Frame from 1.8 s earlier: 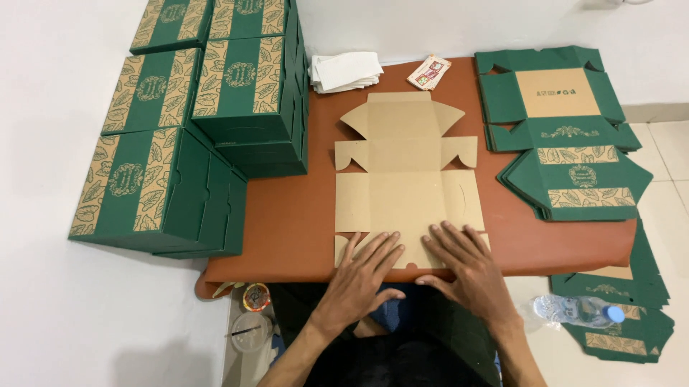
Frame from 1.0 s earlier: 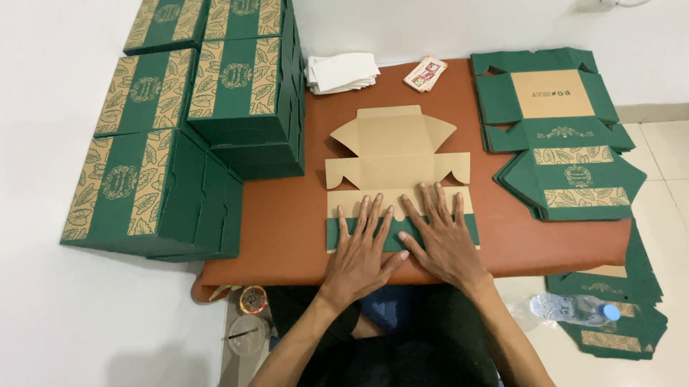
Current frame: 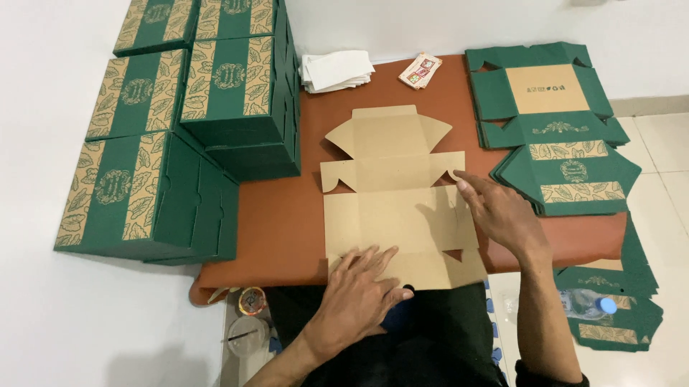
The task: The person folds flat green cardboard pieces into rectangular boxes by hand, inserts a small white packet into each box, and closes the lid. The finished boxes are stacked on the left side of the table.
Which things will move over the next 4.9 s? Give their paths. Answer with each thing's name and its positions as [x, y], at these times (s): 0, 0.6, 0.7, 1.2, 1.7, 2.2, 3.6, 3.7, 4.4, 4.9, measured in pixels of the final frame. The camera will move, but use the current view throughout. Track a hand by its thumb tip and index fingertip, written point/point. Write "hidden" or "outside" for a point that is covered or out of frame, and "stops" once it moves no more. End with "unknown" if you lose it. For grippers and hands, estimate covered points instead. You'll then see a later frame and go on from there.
green cardboard box: [394, 199] [394, 199] [394, 199] [391, 199] [392, 199] [391, 199] [390, 217] [386, 226] [434, 158] [426, 157]
left hand: [410, 292]/[398, 287] [404, 294]/[404, 261] [403, 294]/[404, 260] [403, 295]/[404, 260] [356, 215]/[349, 195] [344, 189]/[337, 174] [344, 241]/[343, 222] [336, 243]/[333, 224] [354, 194]/[370, 167] [345, 216]/[360, 209]
right hand: [459, 187]/[452, 172] [460, 169]/[465, 143] [457, 169]/[465, 139] [436, 188]/[440, 151] [407, 222]/[404, 199] [406, 225]/[404, 199] [465, 180]/[477, 153] [468, 178]/[475, 152] [512, 187]/[530, 163] [417, 177]/[413, 179]

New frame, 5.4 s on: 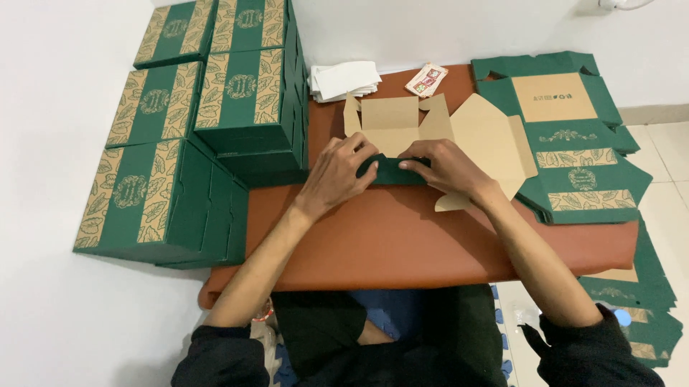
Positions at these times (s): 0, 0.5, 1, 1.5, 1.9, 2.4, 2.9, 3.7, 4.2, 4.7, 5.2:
green cardboard box: [415, 143] [409, 137] [409, 138] [408, 138] [407, 139] [407, 138] [402, 136] [396, 136] [398, 139] [406, 150] [422, 183]
left hand: [380, 163]/[378, 158] [373, 164]/[374, 157] [380, 168]/[383, 157] [387, 178]/[384, 157] [387, 173]/[388, 154] [386, 174]/[386, 156] [386, 175]/[387, 156] [388, 175]/[387, 157] [400, 189]/[398, 172] [357, 161]/[370, 151] [368, 172]/[374, 165]
right hand: [402, 164]/[399, 162] [401, 167]/[395, 161] [397, 170]/[392, 161] [394, 170]/[394, 167] [435, 156]/[420, 150] [452, 185]/[439, 166] [417, 167]/[419, 162] [406, 174]/[419, 168] [405, 179]/[406, 173] [423, 168]/[440, 172] [466, 168]/[477, 172]

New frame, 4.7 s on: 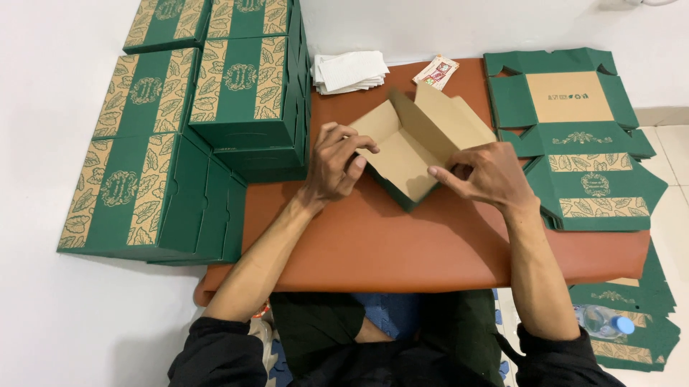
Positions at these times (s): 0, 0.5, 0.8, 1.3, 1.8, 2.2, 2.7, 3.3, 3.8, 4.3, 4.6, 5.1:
green cardboard box: [415, 151] [429, 184] [427, 187] [408, 167] [406, 156] [408, 149] [410, 148] [407, 144] [405, 136] stops
left hand: [363, 161]/[376, 150] [374, 173]/[381, 166] [385, 239]/[400, 201] [397, 194]/[400, 189] [397, 181]/[402, 171] [399, 183]/[401, 167] [397, 186]/[401, 164] [402, 190]/[405, 161] [393, 199]/[412, 156] [392, 173]/[392, 169] [394, 169]/[391, 166] [395, 169]/[401, 159]
right hand: [432, 169]/[449, 174] [476, 171]/[488, 175] [472, 153]/[463, 145] [490, 147]/[466, 139] [439, 209]/[438, 203] [443, 239]/[432, 206] [441, 225]/[438, 208] [438, 180]/[458, 185] [434, 178]/[440, 158] [431, 175]/[435, 163] [431, 176]/[436, 164] [425, 181]/[429, 168]

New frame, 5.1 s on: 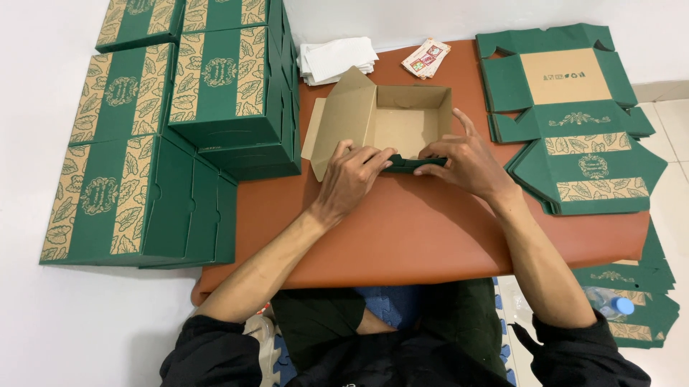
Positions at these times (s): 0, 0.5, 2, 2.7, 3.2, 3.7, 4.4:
green cardboard box: [396, 128] [394, 141] [408, 174] [408, 175] [403, 177] [401, 172] [396, 178]
small red-printed packet: [426, 59] [426, 59] [419, 58] [445, 85] [394, 192] stops
white folded napkin: [338, 56] [338, 56] [338, 56] [338, 56] [338, 56] [323, 58] [394, 139]
left hand: [388, 161]/[393, 151] [398, 180]/[400, 177] [385, 209]/[375, 205] [376, 194]/[374, 186] [368, 194]/[366, 188] [378, 208]/[373, 200] [341, 177]/[348, 170]
right hand: [419, 172]/[423, 159] [430, 149]/[427, 125] [415, 79]/[419, 61] [456, 81]/[468, 107] [393, 121]/[389, 127] [339, 73]/[335, 57] [400, 156]/[403, 155]

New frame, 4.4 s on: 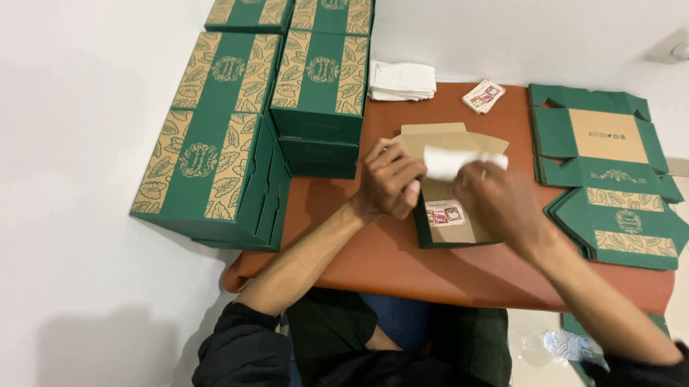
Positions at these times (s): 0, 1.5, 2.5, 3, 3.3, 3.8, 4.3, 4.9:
green cardboard box: [454, 199] [455, 161] [453, 155] [456, 154] [453, 154] [452, 153] [451, 153] [462, 144]
left hand: [419, 187]/[420, 182] [417, 142]/[430, 120] [408, 158]/[425, 130] [431, 179]/[435, 132] [437, 172]/[442, 145] [440, 186]/[454, 159] [437, 187]/[450, 159] [436, 195]/[428, 124]
right hand: [463, 179]/[466, 178] [507, 145]/[510, 130] [485, 161]/[490, 144] [469, 183]/[462, 154] [464, 181]/[456, 160] [453, 185]/[451, 165] [453, 183]/[451, 169] [483, 154]/[474, 150]

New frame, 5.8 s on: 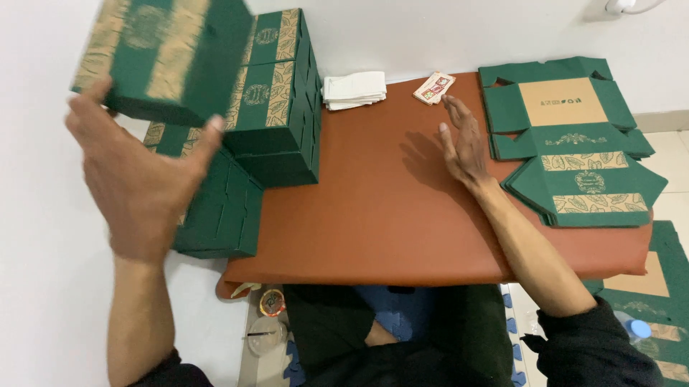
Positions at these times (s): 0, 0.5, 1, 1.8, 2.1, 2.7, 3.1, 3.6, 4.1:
green cardboard box: [167, 48] [189, 37] [191, 31] stops
flat green cardboard box blank: [573, 139] [573, 139] [573, 139] [573, 136] [570, 133] [571, 122] [626, 62] [424, 187] [407, 183]
left hand: [221, 123]/[123, 89] [226, 68]/[161, 51] [333, 105]/[294, 78] [388, 164]/[378, 158] [387, 164]/[378, 158] [387, 164]/[370, 163] [377, 151]/[375, 134] [366, 159]/[359, 128] [372, 168]/[368, 142]
right hand: [443, 124]/[445, 99] [433, 132]/[433, 108] [445, 129]/[449, 109] [493, 168]/[511, 138] [510, 157]/[512, 137] [561, 99]/[557, 109] outside [489, 189]/[481, 193] [466, 232]/[499, 192]

